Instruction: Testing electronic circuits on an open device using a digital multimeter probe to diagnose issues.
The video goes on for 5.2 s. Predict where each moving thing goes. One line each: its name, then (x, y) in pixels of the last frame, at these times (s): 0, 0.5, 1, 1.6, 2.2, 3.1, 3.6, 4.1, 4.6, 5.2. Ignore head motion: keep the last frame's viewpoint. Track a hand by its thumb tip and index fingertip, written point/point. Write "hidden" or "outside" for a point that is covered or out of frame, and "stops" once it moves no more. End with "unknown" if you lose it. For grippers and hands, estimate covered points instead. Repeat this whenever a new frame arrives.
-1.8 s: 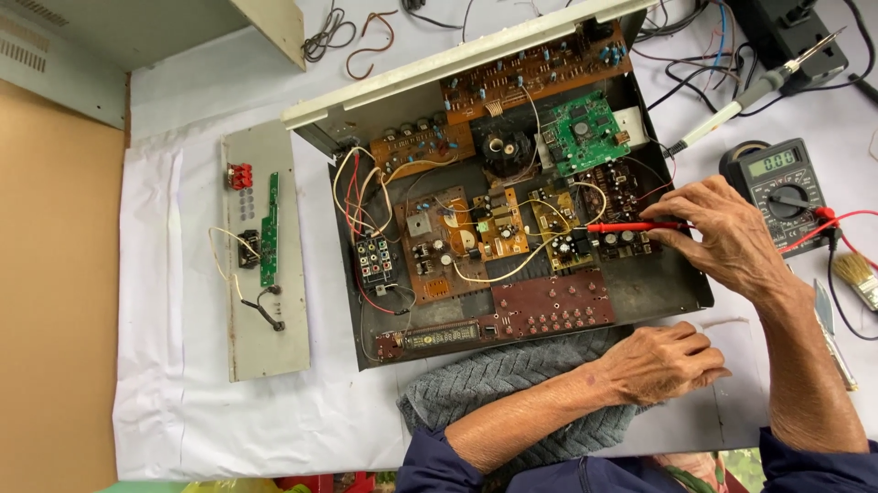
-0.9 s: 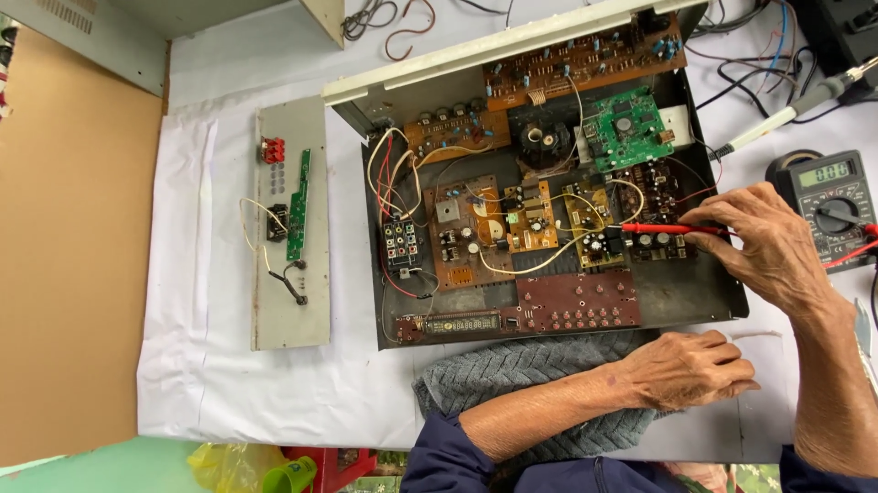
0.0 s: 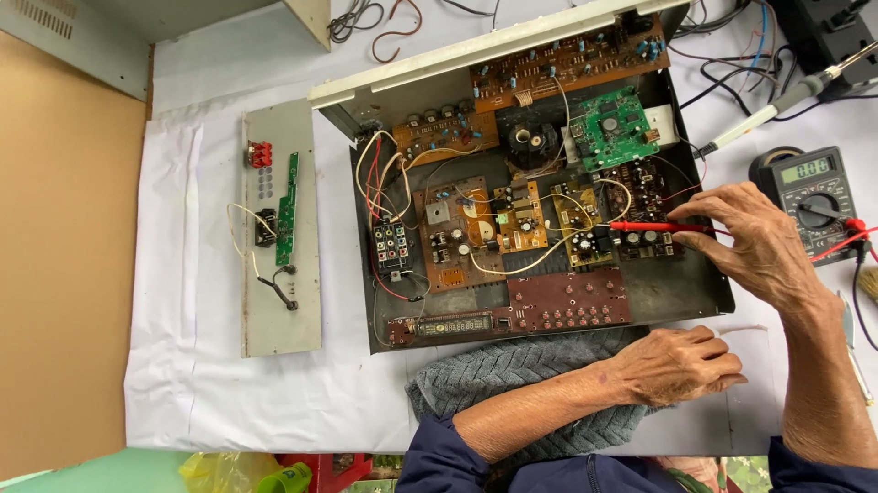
red multimeter probe: (657, 227) (658, 227) (658, 226) (662, 219) (676, 213) (663, 214) stops
right hand: (678, 239)/(672, 216) (675, 236)/(673, 219) (676, 237)/(675, 217) (686, 227)/(684, 212) (703, 214)/(697, 204) (690, 216)/(681, 204) (743, 201)/(752, 209) (721, 212)/(730, 204) (693, 218)/(693, 197) (692, 216)/(691, 195)

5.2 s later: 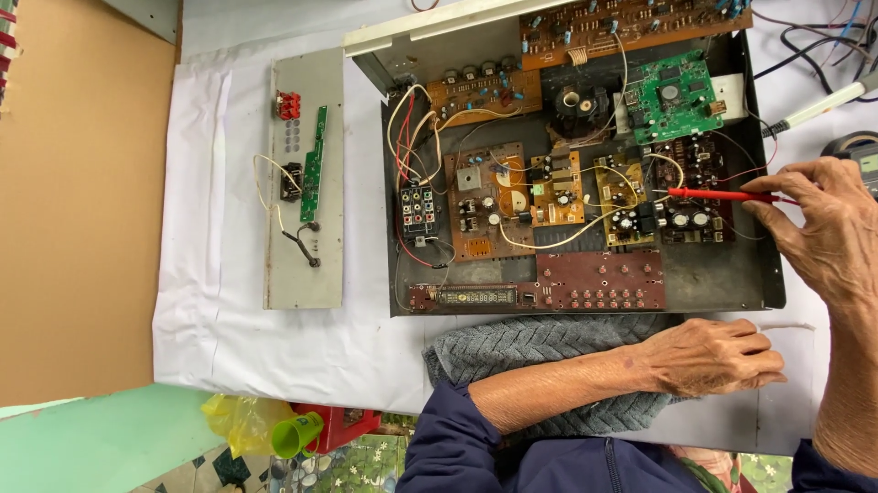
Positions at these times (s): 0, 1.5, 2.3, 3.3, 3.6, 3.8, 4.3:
red multimeter probe: (719, 194) (715, 197) (711, 208) (692, 218) stops
right hand: (748, 201)/(751, 178) (746, 202)/(747, 191) (747, 214)/(745, 201) (727, 224)/(720, 206) stops

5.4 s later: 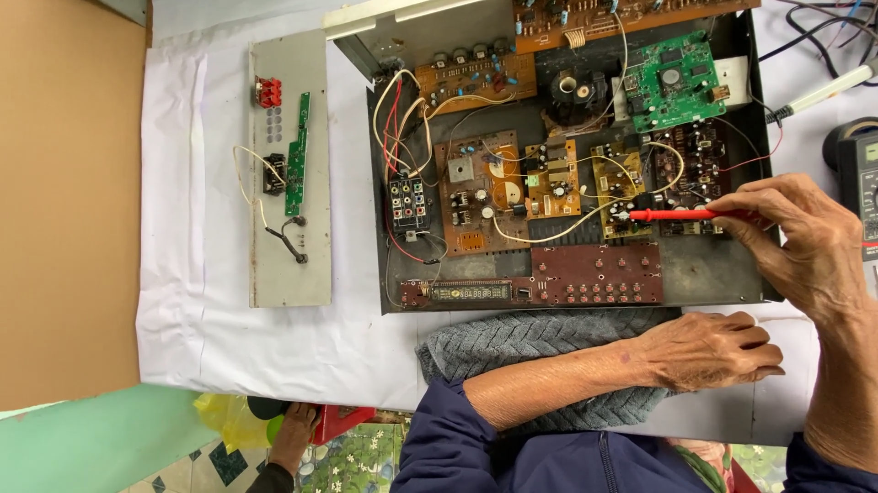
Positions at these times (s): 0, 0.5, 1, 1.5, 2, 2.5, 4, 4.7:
red multimeter probe: (686, 215) (740, 186) (733, 181) (739, 179) (733, 176) (732, 176) (720, 179) (743, 158)
left hand: (778, 369)/(757, 357) (782, 370)/(759, 355) (782, 371)/(760, 356) (777, 378)/(756, 363) (769, 410)/(748, 405) (810, 434)/(780, 397) (816, 385)/(814, 378) (818, 383)/(795, 376)
right hand: (717, 213)/(714, 203) (762, 190)/(770, 178) (755, 186)/(760, 176) (758, 186)/(763, 178) (751, 182)/(756, 174) (752, 185)/(756, 173) (743, 185)/(740, 176) (765, 172)/(773, 157)

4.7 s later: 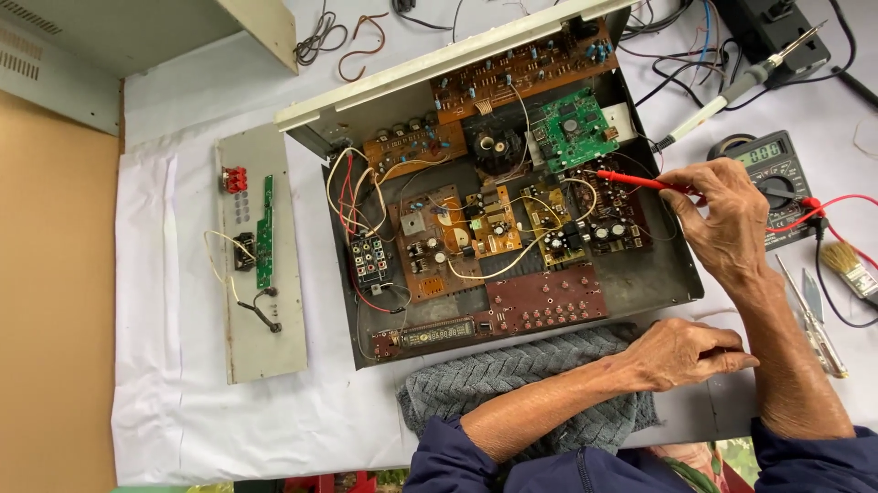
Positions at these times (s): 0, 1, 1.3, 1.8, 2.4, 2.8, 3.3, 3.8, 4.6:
red multimeter probe: (642, 182) (631, 184) (627, 189) (621, 200) stops
left hand: (750, 367)/(736, 365) (744, 358)/(733, 356) (743, 359)/(736, 353) (743, 355)/(745, 348) (743, 354)/(742, 348) (745, 353)/(736, 348) (745, 351)/(739, 346) (745, 352)/(744, 344) (742, 350)/(745, 336)
right hand: (662, 191)/(663, 179) (657, 198)/(655, 179) (653, 203)/(650, 187) (646, 209)/(641, 193) stops

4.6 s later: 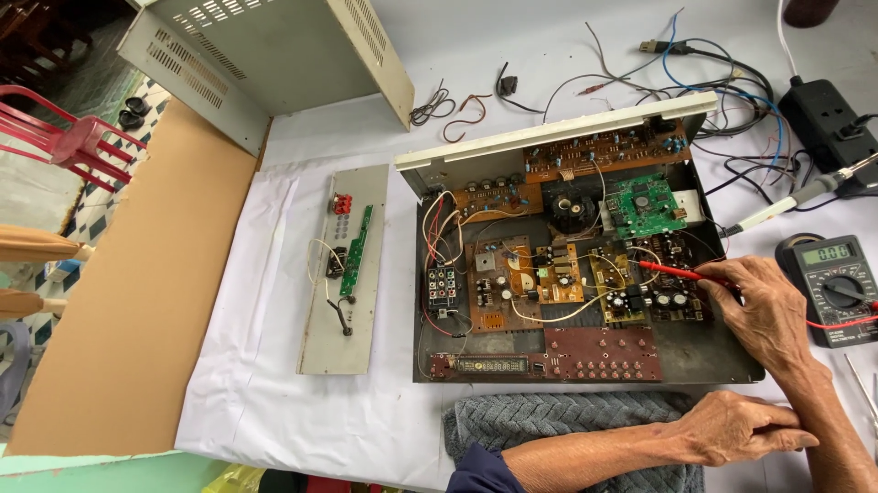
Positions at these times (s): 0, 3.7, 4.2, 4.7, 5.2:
left hand: (802, 443)/(806, 432) (785, 415)/(786, 416) (794, 428)/(786, 423) stops

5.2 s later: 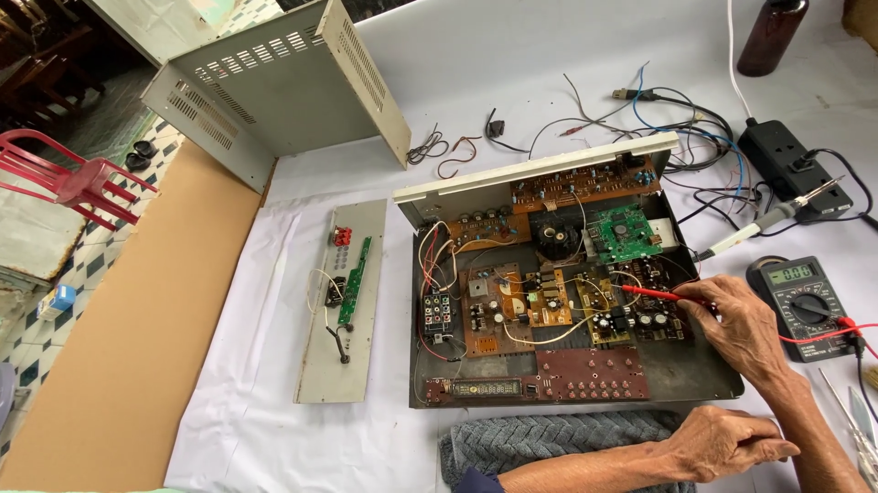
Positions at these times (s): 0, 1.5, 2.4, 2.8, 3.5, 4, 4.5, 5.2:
red multimeter probe: (660, 294) (658, 295) (658, 296) (657, 296) (656, 293) (668, 289) (666, 287) (665, 234)
left hand: (790, 452)/(778, 446) (788, 446)/(775, 442) (785, 445)/(776, 440) (785, 445)/(775, 439) (785, 443)/(773, 438) (791, 451)/(779, 445) (789, 449)/(776, 443) (781, 435)/(773, 435)
right hand: (683, 304)/(677, 292) (682, 305)/(676, 292) (680, 306)/(676, 293) (680, 304)/(675, 292) (680, 303)/(675, 291) (690, 300)/(687, 289) (687, 298)/(685, 287) (670, 256)/(679, 235)

